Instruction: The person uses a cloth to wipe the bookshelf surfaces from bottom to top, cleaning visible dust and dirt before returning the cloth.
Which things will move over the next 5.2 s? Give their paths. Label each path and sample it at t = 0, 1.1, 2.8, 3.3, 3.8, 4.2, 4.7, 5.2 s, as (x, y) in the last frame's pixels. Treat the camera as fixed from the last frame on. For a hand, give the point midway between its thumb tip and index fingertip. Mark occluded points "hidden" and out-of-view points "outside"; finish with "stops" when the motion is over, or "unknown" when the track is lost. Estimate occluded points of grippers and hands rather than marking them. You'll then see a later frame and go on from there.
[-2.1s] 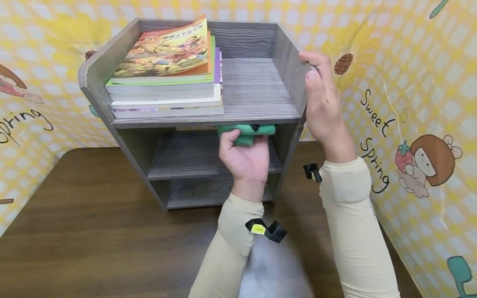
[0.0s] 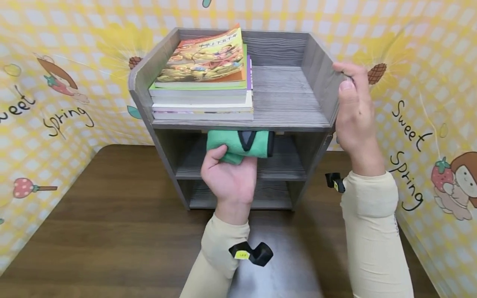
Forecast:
green cloth with black trim: (239, 144) (188, 143) (186, 32) (305, 78) (290, 78) (277, 85) (275, 77) (273, 66)
left hand: (222, 147) (166, 142) (217, 75) (302, 92) (150, 73) (144, 81) (145, 96) (145, 98)
right hand: (329, 75) (330, 75) (334, 75) (354, 93) (271, 82) (262, 97) (252, 89) (252, 80)

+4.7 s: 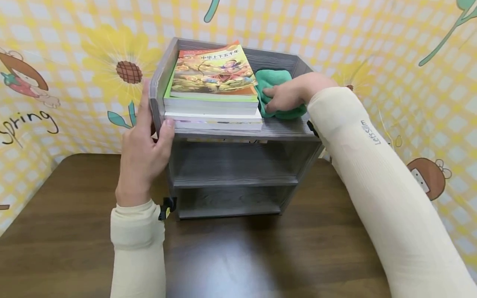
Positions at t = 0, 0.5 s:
green cloth with black trim: (276, 91) (271, 81)

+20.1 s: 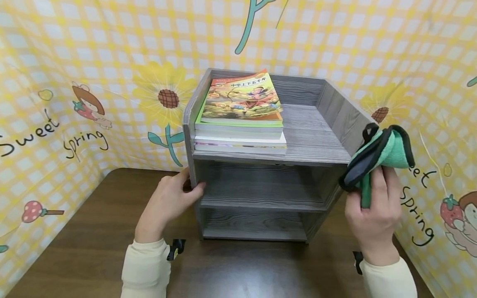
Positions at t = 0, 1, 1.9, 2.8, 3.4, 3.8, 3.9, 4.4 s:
green cloth with black trim: (379, 157) (335, 201) (207, 172) (268, 178) (336, 184) (326, 186) (297, 193) (204, 174)
left hand: (194, 184) (184, 111) (192, 115) stops
right hand: (358, 174) (315, 219) (206, 183) (270, 186) (330, 194) (316, 202) (295, 205) (204, 185)

